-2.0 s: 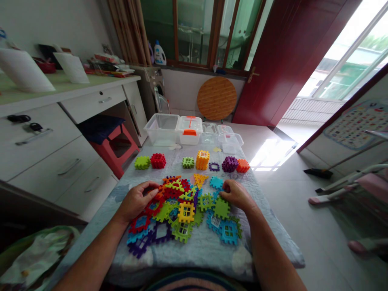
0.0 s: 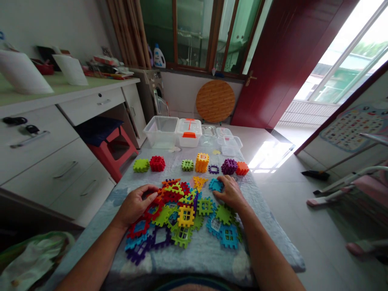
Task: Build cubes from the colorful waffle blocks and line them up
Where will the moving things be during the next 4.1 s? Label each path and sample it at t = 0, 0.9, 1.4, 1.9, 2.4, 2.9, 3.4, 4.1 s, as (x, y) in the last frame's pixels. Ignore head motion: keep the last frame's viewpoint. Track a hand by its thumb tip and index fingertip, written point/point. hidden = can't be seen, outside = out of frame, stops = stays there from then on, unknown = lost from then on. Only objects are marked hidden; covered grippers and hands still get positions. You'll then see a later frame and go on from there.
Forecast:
light blue square frame block: (216, 184) (205, 188) (196, 178) (175, 164) stops
light blue solid waffle block: (215, 187) (205, 191) (196, 180) (175, 167) hidden hidden hidden hidden
left hand: (158, 193)/(159, 191) (203, 197)/(206, 178) (192, 185)/(195, 174) (168, 170)/(172, 166) (169, 173)/(172, 169) (169, 172)/(174, 166) (171, 190)/(173, 182) (162, 189)/(166, 182)
right hand: (215, 192)/(216, 181) (207, 197)/(207, 175) (210, 192)/(213, 171) (216, 190)/(215, 174) (217, 191)/(214, 176) (217, 191)/(214, 177) (218, 189)/(214, 183) (218, 186)/(215, 183)

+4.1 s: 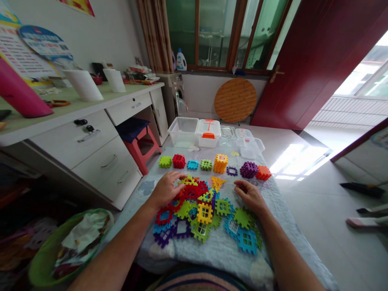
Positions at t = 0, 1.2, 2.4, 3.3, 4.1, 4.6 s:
left hand: (184, 185)/(187, 179) (174, 202)/(182, 189) (192, 198)/(201, 184) (175, 189)/(180, 191) (174, 203)/(183, 189) (170, 200)/(182, 188)

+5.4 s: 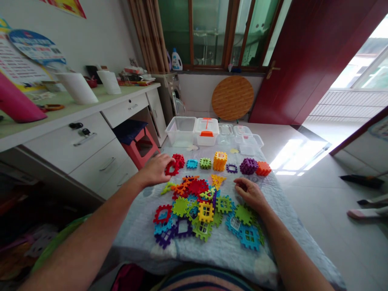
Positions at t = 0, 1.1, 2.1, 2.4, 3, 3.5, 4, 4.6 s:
red square frame block: (172, 168) hidden (178, 156) stops
red solid waffle block: (198, 187) (198, 187) (201, 186) (200, 186) (196, 182) (193, 190) (195, 190) (191, 183)

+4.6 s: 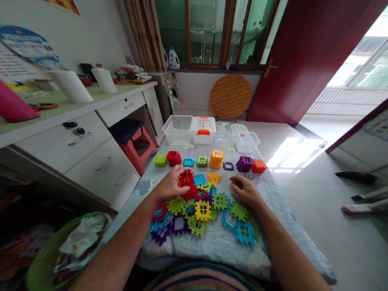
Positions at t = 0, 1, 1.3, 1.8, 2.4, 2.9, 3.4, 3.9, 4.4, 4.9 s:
red solid waffle block: (186, 180) (184, 180) (169, 153) (174, 152) stops
purple solid waffle block: hidden hidden hidden hidden hidden hidden hidden (193, 176) (186, 172) (170, 183)
left hand: (189, 188)/(194, 172) (184, 186)/(190, 168) (168, 160)/(175, 147) (169, 158)/(179, 149) (173, 160)/(181, 144) (190, 190)/(194, 174) (187, 189)/(194, 175) (193, 185)/(199, 171) (183, 168)/(190, 163) (174, 186)/(175, 178)

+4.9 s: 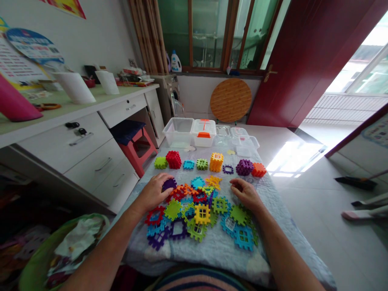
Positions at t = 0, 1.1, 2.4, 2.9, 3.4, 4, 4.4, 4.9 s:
red square frame block: (199, 197) (199, 197) (199, 197) (199, 197) (199, 197) (209, 199) (208, 190) (202, 187)
left hand: (174, 188)/(175, 180) (174, 190)/(177, 186) (171, 195)/(182, 193) (175, 192)/(181, 192) (189, 189)/(196, 188) (206, 204)/(209, 200) (204, 186)/(208, 189) (203, 192)/(204, 180)
right hand: (231, 188)/(229, 184) (214, 192)/(209, 193) (236, 189)/(234, 189) stops

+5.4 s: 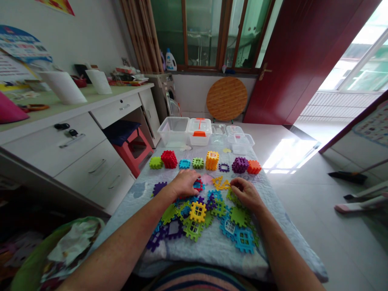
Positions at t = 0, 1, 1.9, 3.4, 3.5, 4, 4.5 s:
red square frame block: (198, 186) (185, 190) (165, 153) stops
left hand: (198, 193)/(200, 181) (184, 198)/(188, 187) (166, 161)/(169, 151) (190, 181)/(197, 175) (194, 188)/(200, 180) (192, 188)/(200, 179) (198, 195)/(198, 184)
right hand: (232, 188)/(230, 187) (232, 188)/(230, 186) (234, 187)/(232, 186) (233, 187)/(232, 187) (233, 187)/(231, 188) (220, 195)/(216, 191) (219, 195)/(214, 191)

